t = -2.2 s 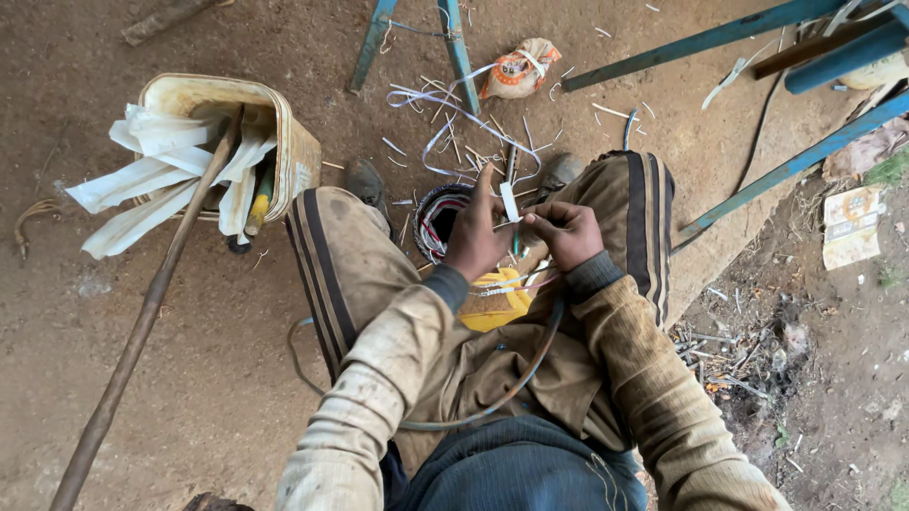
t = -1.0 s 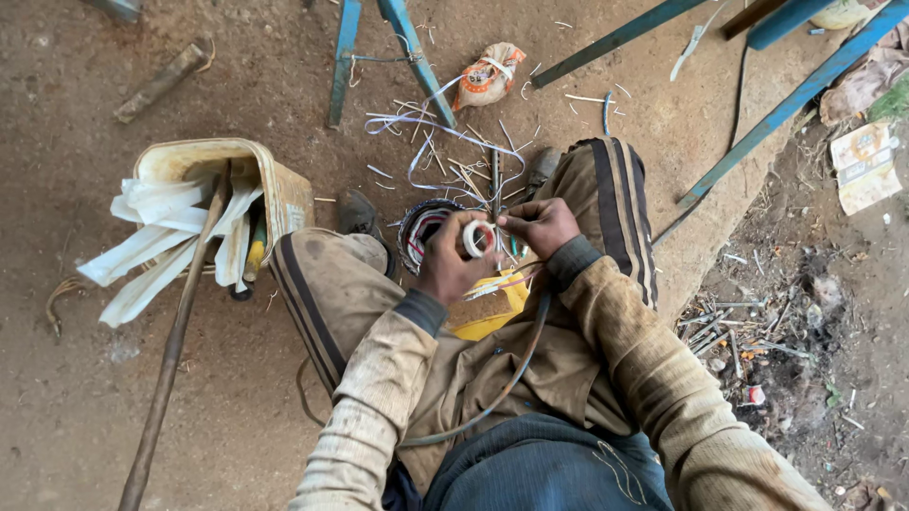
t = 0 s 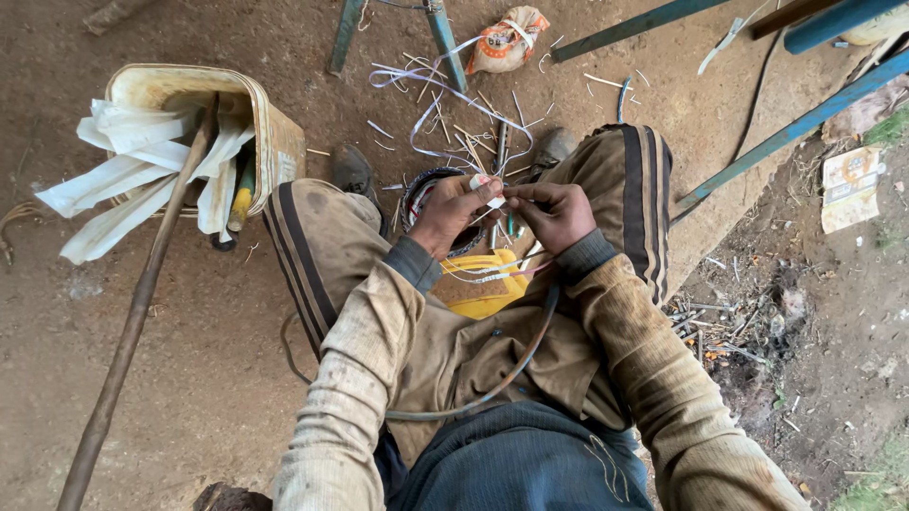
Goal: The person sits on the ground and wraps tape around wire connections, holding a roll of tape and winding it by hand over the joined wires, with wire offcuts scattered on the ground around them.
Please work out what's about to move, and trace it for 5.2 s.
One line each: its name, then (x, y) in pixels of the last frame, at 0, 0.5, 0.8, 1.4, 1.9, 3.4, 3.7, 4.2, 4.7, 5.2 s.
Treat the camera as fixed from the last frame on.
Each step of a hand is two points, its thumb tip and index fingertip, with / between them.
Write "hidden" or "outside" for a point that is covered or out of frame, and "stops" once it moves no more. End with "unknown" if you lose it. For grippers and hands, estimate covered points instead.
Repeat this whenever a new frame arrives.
white tape roll: (486, 190) (490, 199) (508, 220) (498, 189) (490, 183) (498, 181) (505, 188) (503, 194) (487, 186) (486, 222)
grey electrical cable with exposed wires: (514, 373) (512, 370) (510, 371) (524, 371) (529, 371) (531, 322) (537, 326) (545, 320) (540, 322) (531, 324)
left hand: (496, 185)/(503, 193) (507, 217)/(498, 191) (506, 222)/(496, 211) (513, 205)/(470, 145) (510, 194)/(509, 188) (502, 198)/(485, 179) (514, 209)/(506, 178) (504, 214)/(512, 190) (490, 202)/(499, 179) (493, 210)/(494, 198)
right hand: (514, 201)/(508, 191) (517, 199)/(518, 193) (515, 199)/(517, 195) (518, 204)/(516, 201) (519, 204)/(516, 194) (516, 192)/(515, 186) (520, 201)/(519, 190) (517, 220)/(508, 217) (511, 213)/(496, 206) (501, 202)/(503, 200)

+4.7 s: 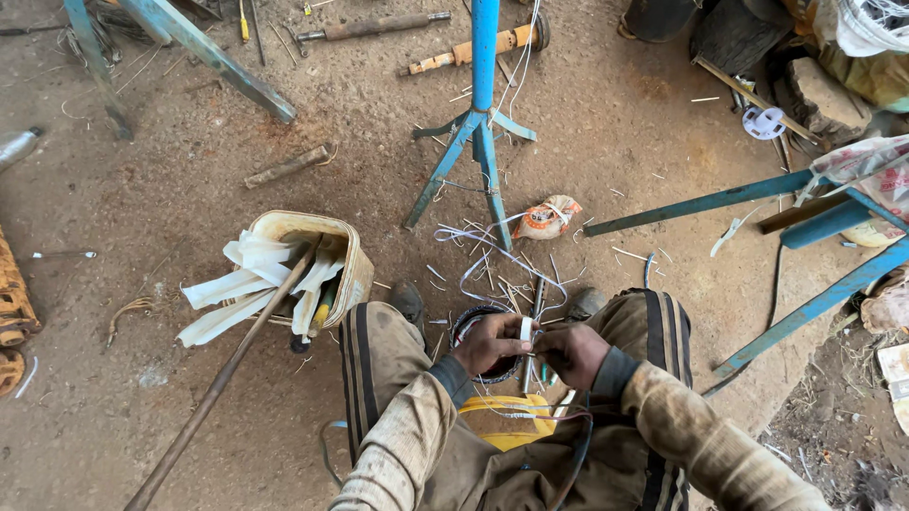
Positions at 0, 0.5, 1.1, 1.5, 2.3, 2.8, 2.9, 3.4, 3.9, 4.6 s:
white tape roll: (525, 332) (523, 364) (532, 329) (529, 365) (538, 361) (544, 333) (557, 324) (542, 333) (550, 371) (553, 374)
grey electrical cable with exposed wires: (572, 477) (563, 479) (562, 481) (563, 482) (556, 496) outside outside outside stops
left hand: (527, 346)/(537, 327) (530, 353)/(531, 343) (536, 355)/(531, 347) (537, 338)/(526, 353) (538, 339)/(528, 353) (548, 363)/(531, 352) (544, 363)/(537, 354) (553, 357)/(536, 349) (553, 350)/(544, 362) (549, 350)/(545, 363)
right hand: (546, 359)/(533, 351) (538, 348)/(539, 347) (534, 346)/(532, 334) (551, 372)/(539, 365) (547, 384)/(548, 373) (547, 346)/(546, 346) (552, 343)/(548, 340) (569, 336)/(569, 356) (565, 396)/(565, 381) (563, 393)/(562, 382)

